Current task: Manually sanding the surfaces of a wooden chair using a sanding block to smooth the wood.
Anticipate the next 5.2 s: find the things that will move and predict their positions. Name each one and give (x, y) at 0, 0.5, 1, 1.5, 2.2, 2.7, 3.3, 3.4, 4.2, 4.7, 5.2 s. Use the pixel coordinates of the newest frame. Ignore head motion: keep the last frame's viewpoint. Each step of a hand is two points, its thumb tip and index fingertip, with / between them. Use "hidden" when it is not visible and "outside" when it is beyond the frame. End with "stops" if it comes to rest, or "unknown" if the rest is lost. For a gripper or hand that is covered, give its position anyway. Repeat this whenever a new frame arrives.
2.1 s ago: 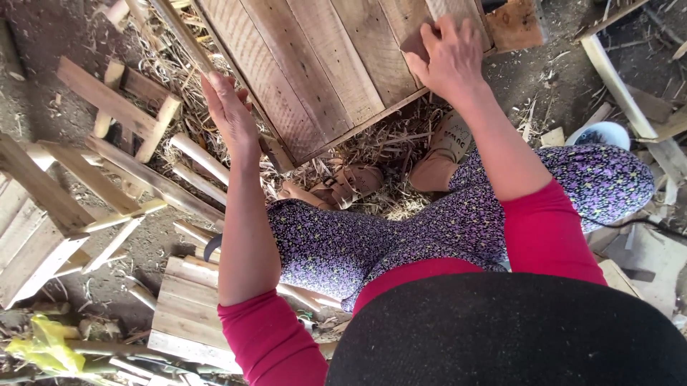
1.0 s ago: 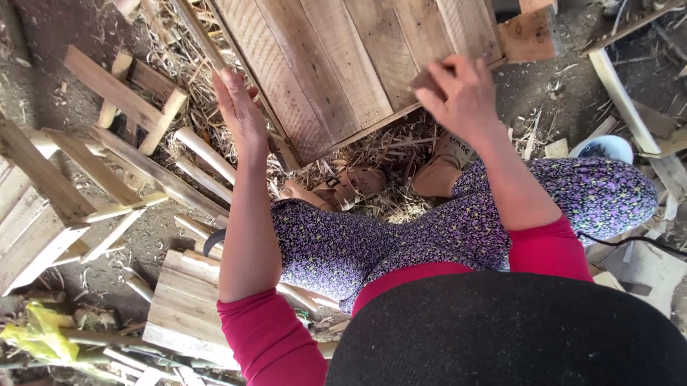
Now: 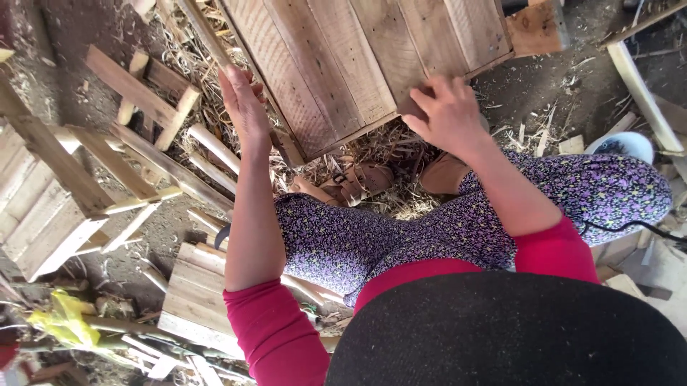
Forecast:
dark brown sanding block: (416, 101) (479, 77) (459, 76) (423, 98) (419, 23) (433, 22) (418, 6) outside outside outside outside
left hand: (231, 71)/(240, 61) (305, 51)/(277, 10) (453, 111)/(441, 74) (429, 90)/(423, 85) (440, 39)/(413, 1) (433, 48)/(433, 16) (427, 40)/(430, 5) (423, 31)/outside (424, 13)/outside outside outside
right hand: (407, 110)/(415, 85) (473, 84)/(486, 57) (464, 84)/(468, 61) (448, 83)/(431, 83) (499, 56)/(522, 35) (492, 55)/(513, 19) (509, 50)/(508, 18) (510, 50)/(506, 20) (504, 45)/(508, 16) (502, 49)/(507, 19) (501, 51)/(509, 22)

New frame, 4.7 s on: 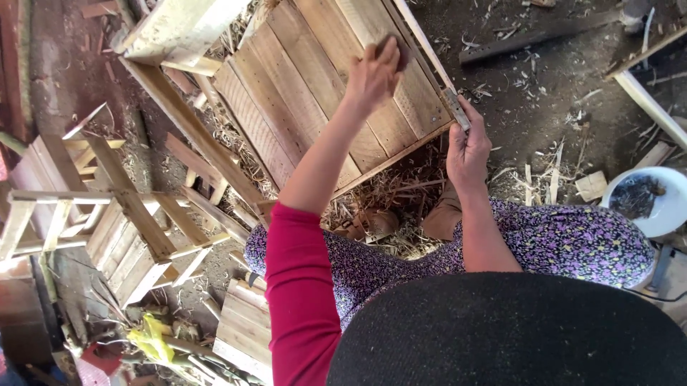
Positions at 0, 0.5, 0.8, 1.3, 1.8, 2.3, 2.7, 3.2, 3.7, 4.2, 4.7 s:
dark brown sanding block: (393, 53) (376, 22) (378, 26) outside (355, 7) outside outside (373, 26) (379, 29) (381, 35) (394, 40)
left hand: (401, 69)/(398, 46) (385, 42)/(375, 19) (381, 44)/(375, 27) (370, 1)/outside (370, 16)/(356, 12) outside (366, 11)/outside (382, 39)/(372, 14) (387, 44)/(382, 27) (391, 51)/(387, 31) (408, 54)/(395, 33)
right hand: (455, 123)/(460, 98) (460, 123)/(463, 100) (460, 125)/(464, 102) (459, 125)/(462, 103) (458, 127)/(461, 104) (457, 130)/(461, 106) (459, 129)/(463, 105) (461, 127)/(465, 104) (462, 123)/(467, 100) (460, 122)/(464, 98) (467, 116)/(471, 91)

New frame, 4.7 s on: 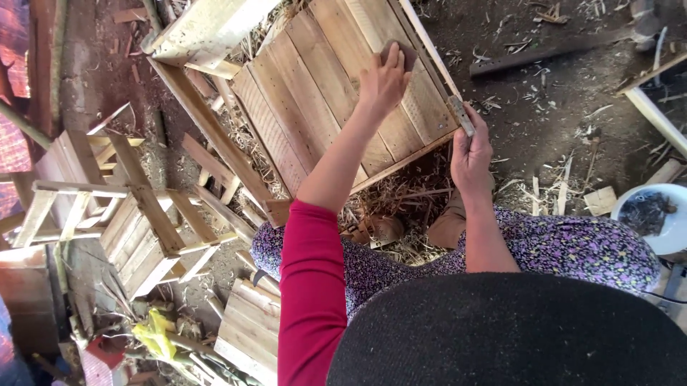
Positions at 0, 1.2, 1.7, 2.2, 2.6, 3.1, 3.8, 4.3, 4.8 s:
dark brown sanding block: (398, 56) (422, 87) (428, 81) (426, 71) (428, 89) (421, 116) (422, 116) (431, 121) (422, 141)
left hand: (410, 70)/(400, 50) (434, 107)/(431, 84) (438, 101)/(431, 76) (437, 92)/(434, 68) (432, 113)/(433, 88) (424, 143)/(425, 113) (426, 136)/(426, 109) (428, 137)/(431, 116) (436, 158)/(410, 122)
right hand: (460, 129)/(466, 106) (464, 125)/(468, 102) (460, 126)/(463, 104) (461, 124)/(465, 102) (462, 124)/(467, 101) (465, 127)/(471, 101) (469, 119)/(470, 99) (471, 122)/(470, 106) (456, 157)/(463, 141)

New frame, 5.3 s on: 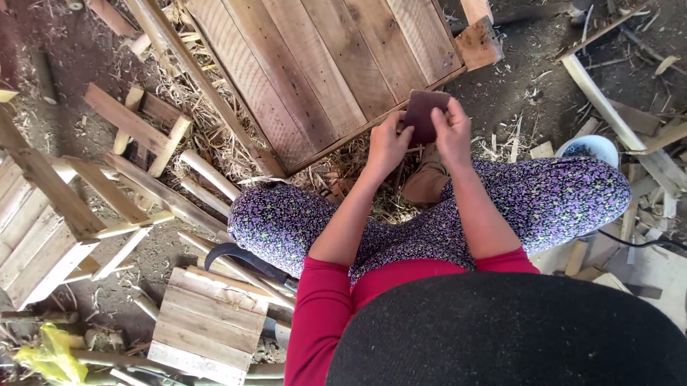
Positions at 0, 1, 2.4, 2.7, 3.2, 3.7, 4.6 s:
dark brown sanding block: (424, 114) (417, 120) (420, 67) (424, 76) (427, 67) (440, 52) (438, 52)
left hand: (413, 128)/(410, 115) (409, 125)/(415, 133) (387, 116)/(378, 100) (406, 121)/(392, 100) (397, 121)/(399, 96) stops
right hand: (434, 110)/(435, 94) (420, 126)/(429, 106) (424, 84)/(430, 53) (429, 94)/(434, 62) (424, 88)/(425, 71) (431, 70)/(437, 49) (429, 67)/(440, 48)

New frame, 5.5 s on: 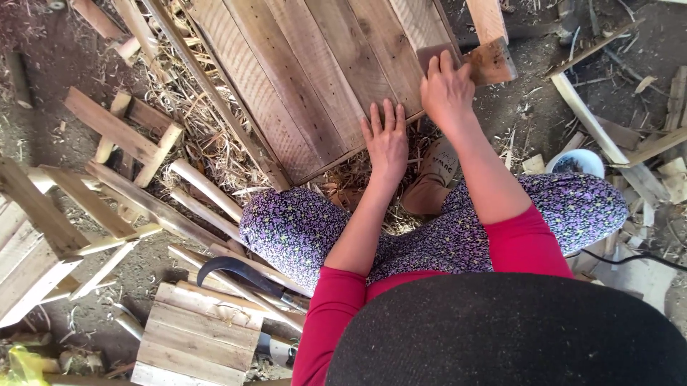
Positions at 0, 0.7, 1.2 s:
dark brown sanding block: (437, 59) (429, 27) (424, 29)
right hand: (428, 77)/(438, 55) (421, 51)/(431, 28) (418, 51)/(428, 28)

